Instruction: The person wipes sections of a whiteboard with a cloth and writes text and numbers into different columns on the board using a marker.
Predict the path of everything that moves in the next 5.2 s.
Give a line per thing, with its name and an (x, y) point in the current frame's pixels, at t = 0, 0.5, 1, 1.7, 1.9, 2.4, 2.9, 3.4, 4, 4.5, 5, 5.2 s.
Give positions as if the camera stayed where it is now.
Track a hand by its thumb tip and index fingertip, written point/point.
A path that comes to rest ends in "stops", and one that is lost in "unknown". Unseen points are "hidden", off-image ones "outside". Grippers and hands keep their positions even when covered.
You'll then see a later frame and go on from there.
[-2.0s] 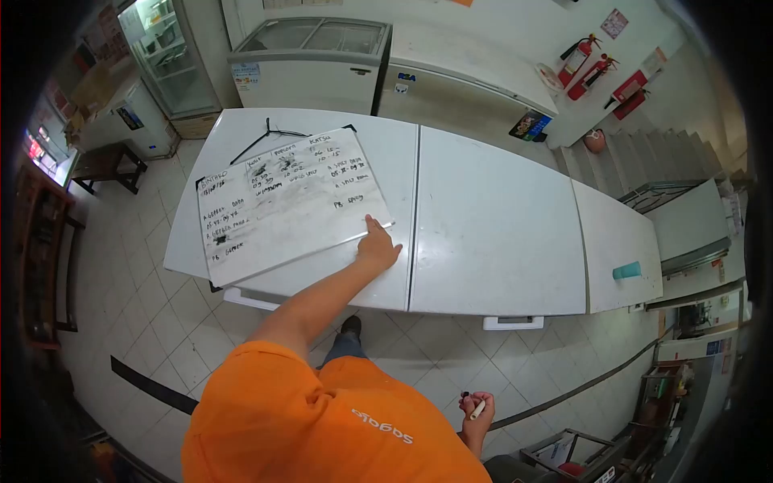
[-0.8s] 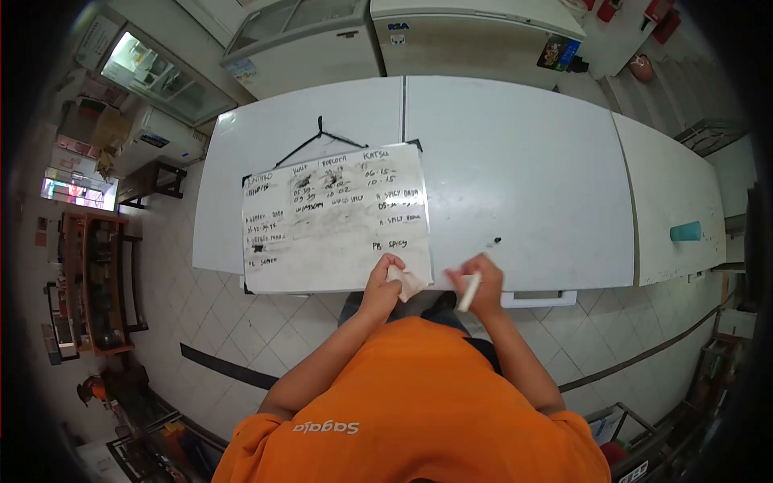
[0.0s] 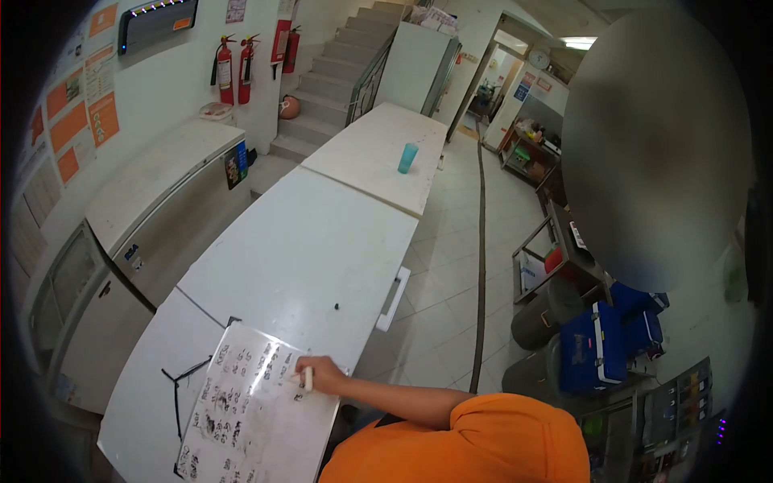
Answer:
whiteboard with black hanging cord: (254, 421) (249, 428) (248, 432) (247, 435) (249, 435) (249, 433) (247, 435) (247, 438) (247, 439) stops
white marker pen: (324, 356) (300, 367) (276, 387) (281, 364) (280, 372) (292, 332) (247, 370) (244, 380) (247, 369) (248, 355) (241, 383) (237, 403)
crumpled white cloth: (309, 366) (293, 356) (271, 371) (274, 359) (274, 356) hidden hidden hidden hidden hidden (235, 377) (227, 394)

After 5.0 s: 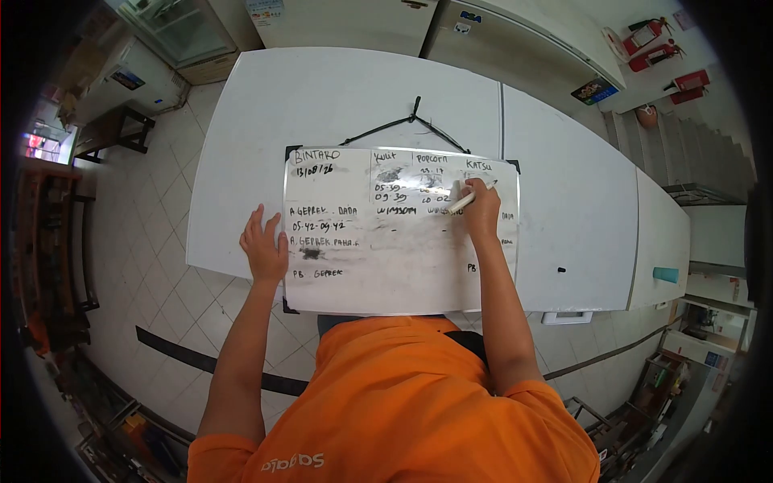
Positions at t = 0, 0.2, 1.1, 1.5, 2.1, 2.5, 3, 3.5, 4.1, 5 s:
white marker pen: (464, 202) (442, 207) (383, 209) (399, 216) (441, 213) (556, 235) (558, 333) (598, 343) (513, 252) (508, 242)
crumpled white cloth: (458, 190) (437, 187) (379, 189) (435, 199) (510, 215) (550, 225) (547, 231) stops
right hand: (467, 192)/(467, 182) (444, 193)/(441, 183) (388, 194)/(385, 194) (392, 201)/(390, 199) (452, 201)/(442, 190) (559, 223)/(564, 219) (549, 266)/(552, 264) (574, 289)/(567, 294) (503, 240)/(505, 238) (493, 230)/(494, 229)

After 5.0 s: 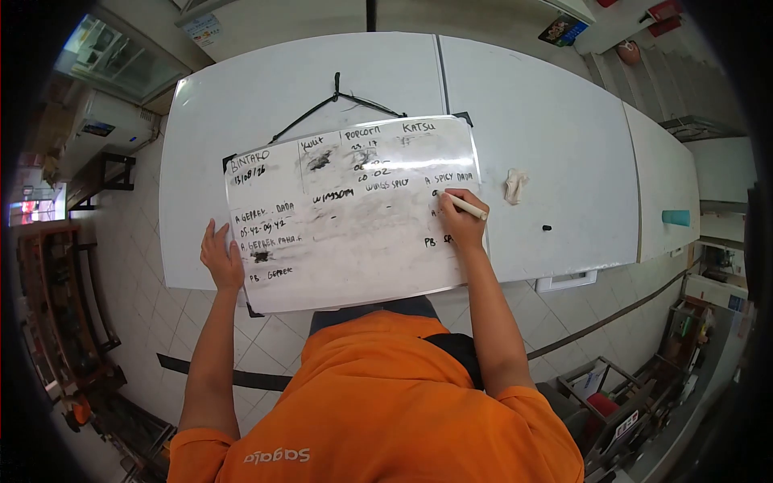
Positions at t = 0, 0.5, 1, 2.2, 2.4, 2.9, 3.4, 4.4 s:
white marker pen: (466, 206) (468, 209) (473, 206) (507, 198) (493, 221) (462, 219) (432, 219) (465, 210)
crumpled white cloth: (516, 185) (516, 185) (516, 185) (517, 185) (518, 187) (462, 198) (429, 195) (509, 188)
right hand: (445, 196)/(446, 194) (448, 198)/(451, 197) (453, 195)/(455, 195) (504, 186)/(516, 176) (484, 197)/(492, 187) (464, 202)/(464, 196) (440, 201)/(437, 195) (447, 200)/(448, 197)

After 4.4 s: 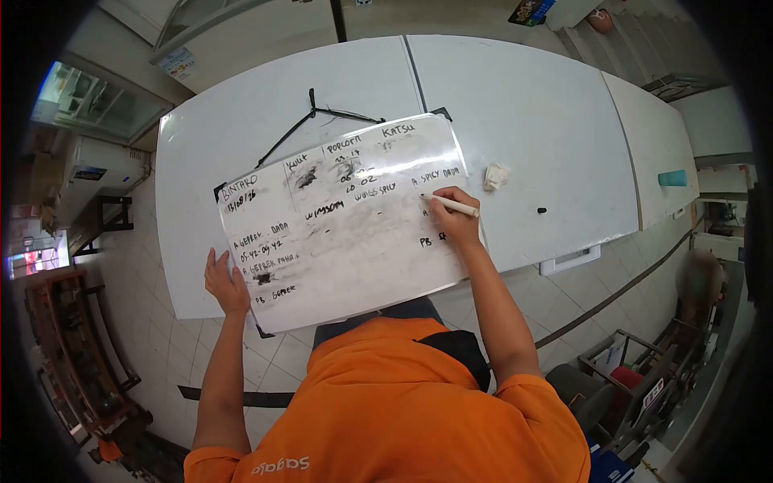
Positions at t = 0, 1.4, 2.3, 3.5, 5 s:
white marker pen: (455, 205) (466, 205) (468, 203) (485, 204) (481, 196)
right hand: (435, 198)/(436, 195) (446, 193)/(449, 193) (451, 192)/(453, 191) (469, 190)/(470, 188) (460, 187)/(463, 188)

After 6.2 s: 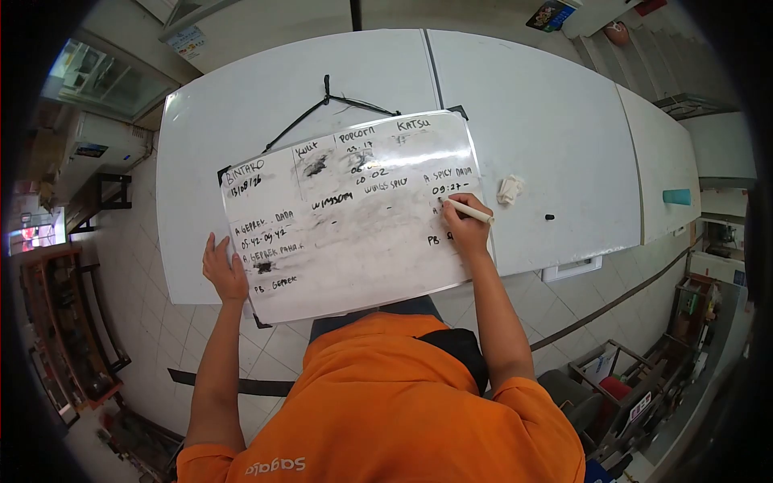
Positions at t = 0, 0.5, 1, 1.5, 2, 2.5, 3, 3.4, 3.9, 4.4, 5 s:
white marker pen: (469, 210) (468, 211) (471, 211) (477, 211) (482, 211) (486, 211) (505, 221) (465, 248) (470, 239) stops
right hand: (446, 204)/(449, 200) (445, 203)/(449, 200) (448, 203)/(451, 201) (455, 201)/(457, 201) (462, 199)/(464, 202) (468, 198)/(470, 201) (483, 205)/(485, 205) (447, 236)/(452, 229) (450, 227)/(454, 225) (450, 225)/(455, 223) (456, 225)/(461, 221)

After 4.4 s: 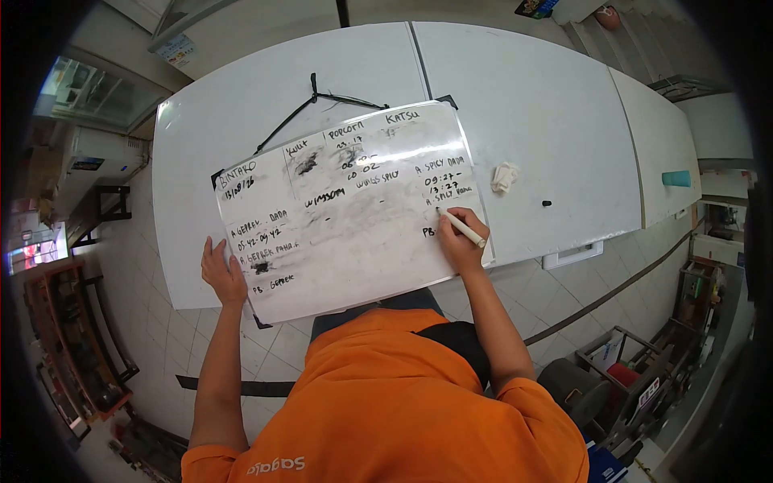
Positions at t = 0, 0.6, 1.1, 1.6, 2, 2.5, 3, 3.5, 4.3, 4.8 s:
white marker pen: (465, 228) (471, 227) (469, 228) (476, 226) (478, 224) (483, 223) (482, 221) (484, 223) (488, 222) (475, 233)
right hand: (444, 216)/(449, 214) (451, 215)/(455, 211) (450, 215)/(454, 212) (455, 213)/(459, 210) (458, 213)/(462, 210) (464, 210)/(468, 208) (462, 210)/(467, 207) (465, 210)/(469, 208) (469, 209)/(473, 208) (454, 219)/(459, 217)

